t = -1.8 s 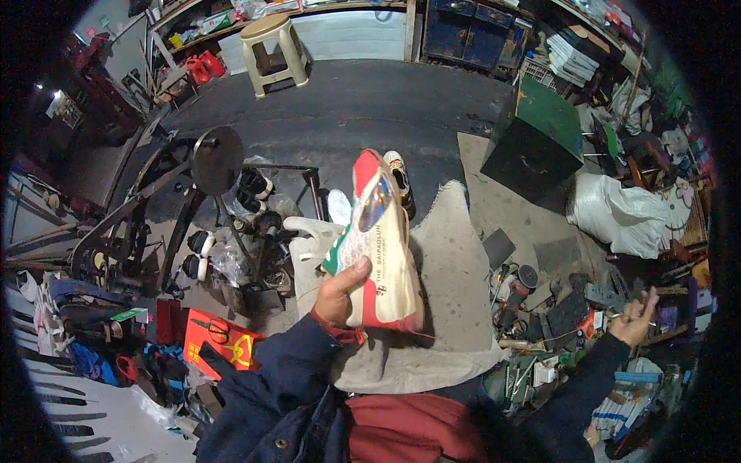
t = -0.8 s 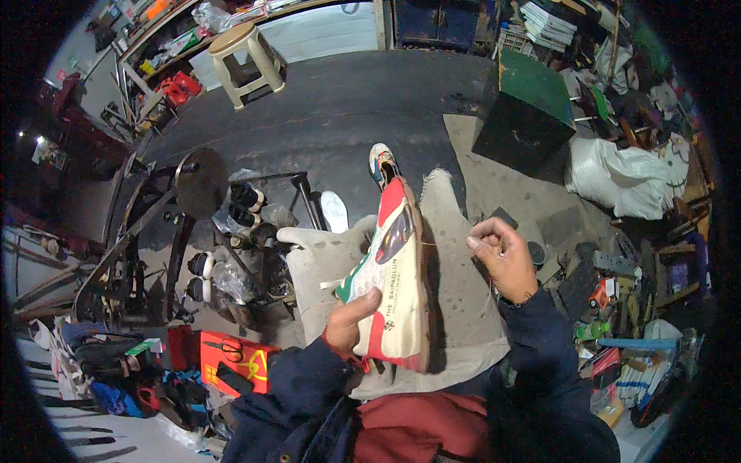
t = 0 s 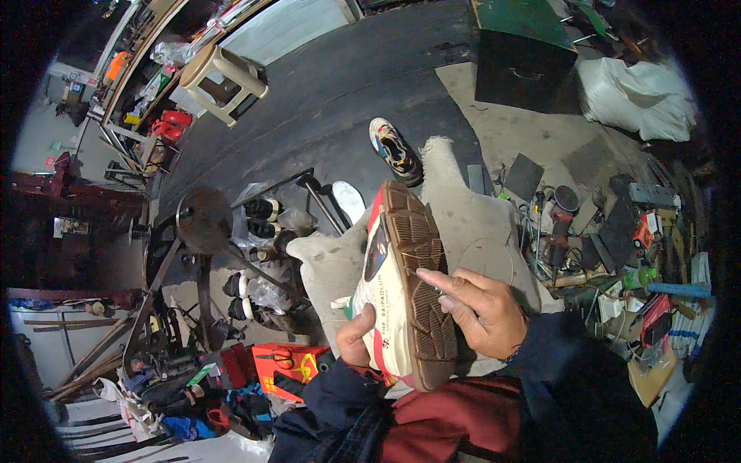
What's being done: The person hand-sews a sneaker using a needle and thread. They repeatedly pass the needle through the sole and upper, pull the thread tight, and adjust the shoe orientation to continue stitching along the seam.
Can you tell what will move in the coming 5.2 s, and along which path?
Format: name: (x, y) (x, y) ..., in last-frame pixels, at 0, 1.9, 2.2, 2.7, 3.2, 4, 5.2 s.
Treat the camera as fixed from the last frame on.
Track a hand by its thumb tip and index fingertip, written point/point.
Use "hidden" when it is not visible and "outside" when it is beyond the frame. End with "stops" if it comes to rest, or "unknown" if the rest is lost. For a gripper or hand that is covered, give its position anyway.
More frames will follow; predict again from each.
cream sneaker with red toe and green trim: (403, 287) (395, 312) (396, 311) (400, 310) (437, 275) (413, 280) (441, 248)
metal stitching awl needle: (438, 289) (451, 290) (451, 289) (449, 287) (442, 276) (479, 257) hidden
left hand: (365, 305)/(394, 277) (395, 341)/(400, 296) (395, 341)/(400, 292) (407, 347)/(409, 296) (442, 327)/(446, 303) (421, 332)/(408, 284) (456, 287)/(458, 259)
right hand: (449, 302)/(425, 269) (463, 297)/(433, 283) (464, 296)/(438, 283) (460, 291)/(438, 284) (439, 273)/(439, 273) (478, 256)/(470, 253) (479, 243)/(480, 237)

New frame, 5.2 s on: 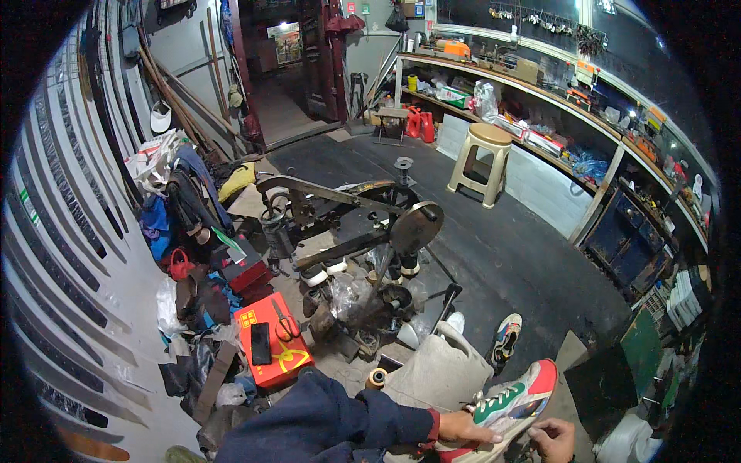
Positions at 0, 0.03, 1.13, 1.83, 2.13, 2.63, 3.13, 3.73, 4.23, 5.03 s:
cream sneaker with red toe and green trim: (505, 417) (505, 417) (508, 407) (521, 408) (512, 410) (506, 412) (519, 405) (518, 403) (549, 405) (549, 405)
metal stitching awl needle: hidden hidden (536, 429) (528, 453) (533, 427) (542, 448) (522, 421) (522, 415) (522, 436) (526, 422)
tan sewing thread: hidden hidden hidden (521, 426) (536, 412) (530, 419) (516, 407) (500, 402) (522, 417) (519, 408)
left hand: (497, 439)/(493, 431) (500, 435)/(500, 427) (491, 420)/(502, 413) (494, 410)/(507, 403) (488, 408)/(499, 404) (485, 407)/(492, 403) (419, 356)/(425, 376) (380, 332)/(377, 339) (503, 422)/(522, 417) (510, 413)/(511, 411)
right hand: (529, 431)/(529, 430) (531, 429)/(532, 428) (522, 430)/(532, 431) (519, 446)/(523, 455) (534, 438)/(532, 412) (527, 442)/(531, 452) (501, 411)/(514, 418) (499, 406)/(518, 411) (531, 439)/(523, 430) (523, 423)/(526, 414)

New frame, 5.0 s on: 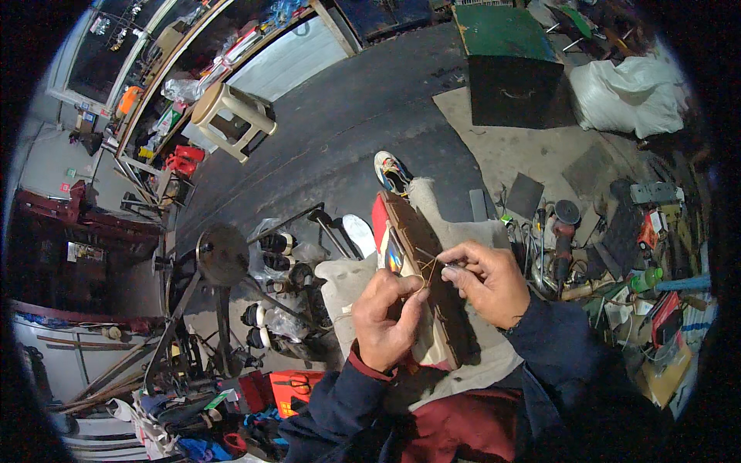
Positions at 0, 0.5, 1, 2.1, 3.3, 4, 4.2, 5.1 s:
cream sneaker with red toe and green trim: (415, 269) (415, 269) (401, 298) (392, 290) (423, 293) (420, 293) (415, 293) (415, 280)
metal stitching awl needle: (454, 266) (634, 199) (465, 268) (450, 277) (454, 277) hidden hidden (455, 298)
tan sewing thread: (428, 266) (486, 234) (429, 265) (429, 267) hidden hidden hidden (491, 257)
left hand: (418, 291)/(417, 288) (398, 268)/(398, 267) (355, 309)/(356, 293) (283, 357)/(306, 383) (297, 378)/(272, 370) (443, 357)/(435, 323) (426, 335)/(427, 298) (387, 302)/(410, 280)
right hand: (450, 273)/(442, 261) (671, 181)/(659, 160) (455, 279)/(447, 270) (411, 289)/(440, 285) (427, 275)/(446, 279) (447, 264)/(458, 272) (449, 264)/(460, 270) (462, 305)/(445, 273)

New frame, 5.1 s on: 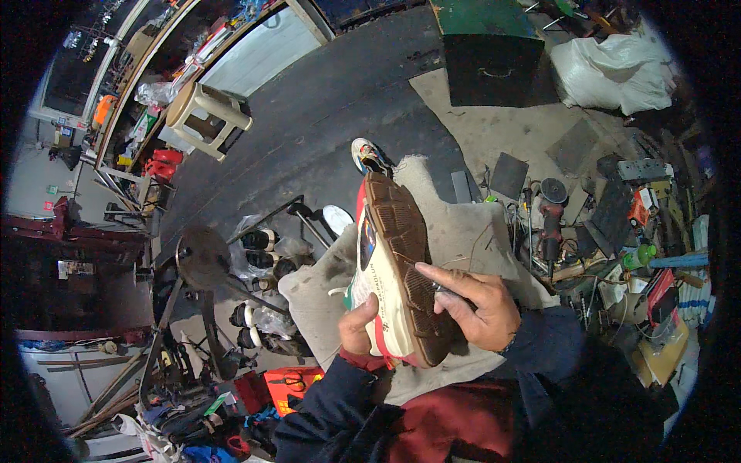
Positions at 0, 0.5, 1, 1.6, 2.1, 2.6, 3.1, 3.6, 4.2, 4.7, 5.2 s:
cream sneaker with red toe and green trim: (396, 273) (395, 274) (388, 268) (388, 290) (413, 248) (403, 244) (417, 251) (434, 246) (425, 254) stops
metal stitching awl needle: (440, 289) (434, 294) (443, 288) hidden hidden hidden hidden hidden (475, 246) (473, 247) (491, 235)
tan sewing thread: (477, 243) (477, 243) hidden hidden hidden hidden hidden hidden hidden hidden (341, 338)
left hand: (369, 297)/(392, 271) (371, 297)/(394, 272) (387, 303)/(388, 270) (408, 340)/(393, 290) (427, 320)/(416, 310) (422, 318)/(410, 283) (369, 306)/(358, 290) (334, 332)/(355, 329) (404, 284)/(428, 250) (426, 278)/(435, 251) (417, 276)/(423, 247)
right hand: (449, 296)/(428, 264) (440, 301)/(416, 273) (450, 298)/(426, 271) (457, 293)/(435, 288) (430, 276)/(426, 275) (438, 265)/(440, 260) (472, 239)/(471, 236) (473, 241)/(470, 236) (466, 241)/(461, 236) (465, 241)/(466, 241) (459, 258)/(466, 247)

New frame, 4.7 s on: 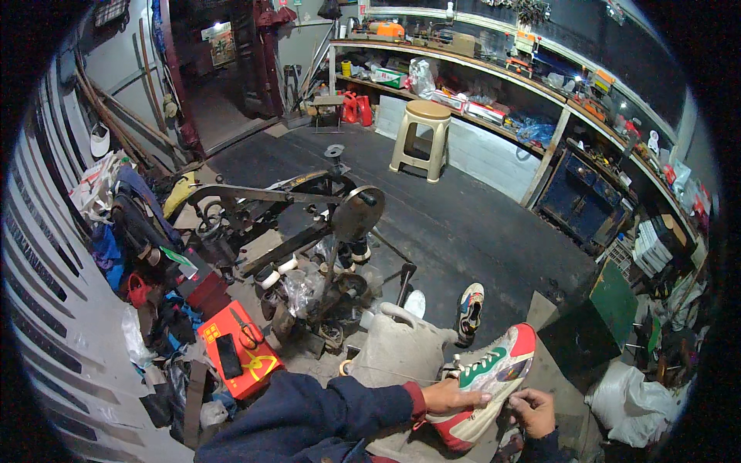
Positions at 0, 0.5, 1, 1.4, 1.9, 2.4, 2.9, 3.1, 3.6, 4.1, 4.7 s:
cream sneaker with red toe and green trim: (482, 387) (485, 387) (481, 386) (477, 387) (475, 385) (469, 384) (466, 378) (483, 379) (497, 370) stops
metal stitching awl needle: (512, 407) (517, 412) (522, 416) (515, 409) (503, 398) (502, 395) (493, 396) (494, 401) (480, 403) (493, 405) (553, 405)
tan sewing thread: hidden (390, 375) (389, 377) (396, 377) (408, 384) (421, 392) (397, 362) (422, 369) (485, 384) (491, 399) (517, 392)
left hand: (486, 399)/(488, 392) (484, 393)/(491, 384) (479, 392)/(484, 386) (474, 388)/(481, 380) (468, 391)/(470, 386) (397, 351)/(398, 369) (354, 312)/(356, 325) (475, 378)/(484, 367) (485, 382)/(490, 365) (472, 399)/(492, 394) (480, 385)/(480, 383)
right hand: (513, 401)/(511, 402) (500, 406)/(506, 405) (513, 417)/(521, 429) (538, 414)/(526, 398) (490, 394)/(501, 403) (479, 390)/(494, 396) (469, 388)/(485, 393) (481, 394)/(488, 394) (472, 411)/(472, 420) (495, 413)/(500, 393) (566, 404)/(550, 401)

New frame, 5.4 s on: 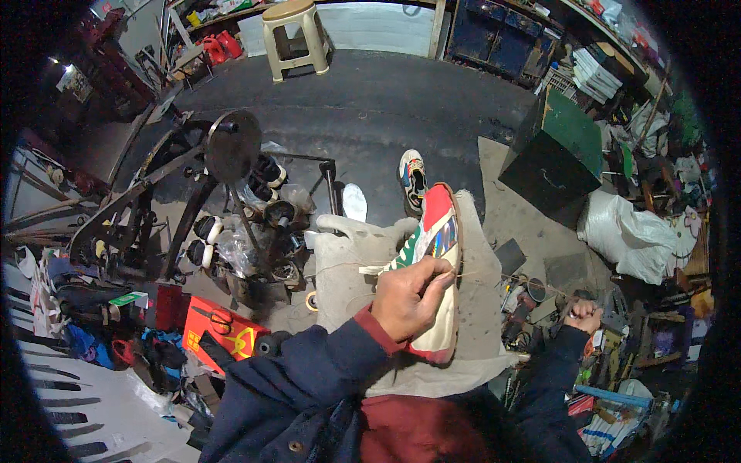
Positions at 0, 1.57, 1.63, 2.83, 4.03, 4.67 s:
cream sneaker with red toe and green trim: (431, 264) (421, 278) (420, 279) (418, 285) (444, 296) (413, 303)
tan sewing thread: (477, 278) (505, 251) (507, 250) (333, 317) (360, 322) (360, 322)
left hand: (449, 276)/(448, 272) (290, 272)/(306, 287) (271, 270)/(287, 286) (219, 318)/(226, 333) (283, 358)/(272, 357) (262, 341)/(245, 336)
right hand: (605, 301)/(594, 302) (429, 291)/(454, 298) (429, 293)/(454, 300) (442, 295)/(458, 300) (490, 303)/(495, 254) (506, 277)/(498, 229)

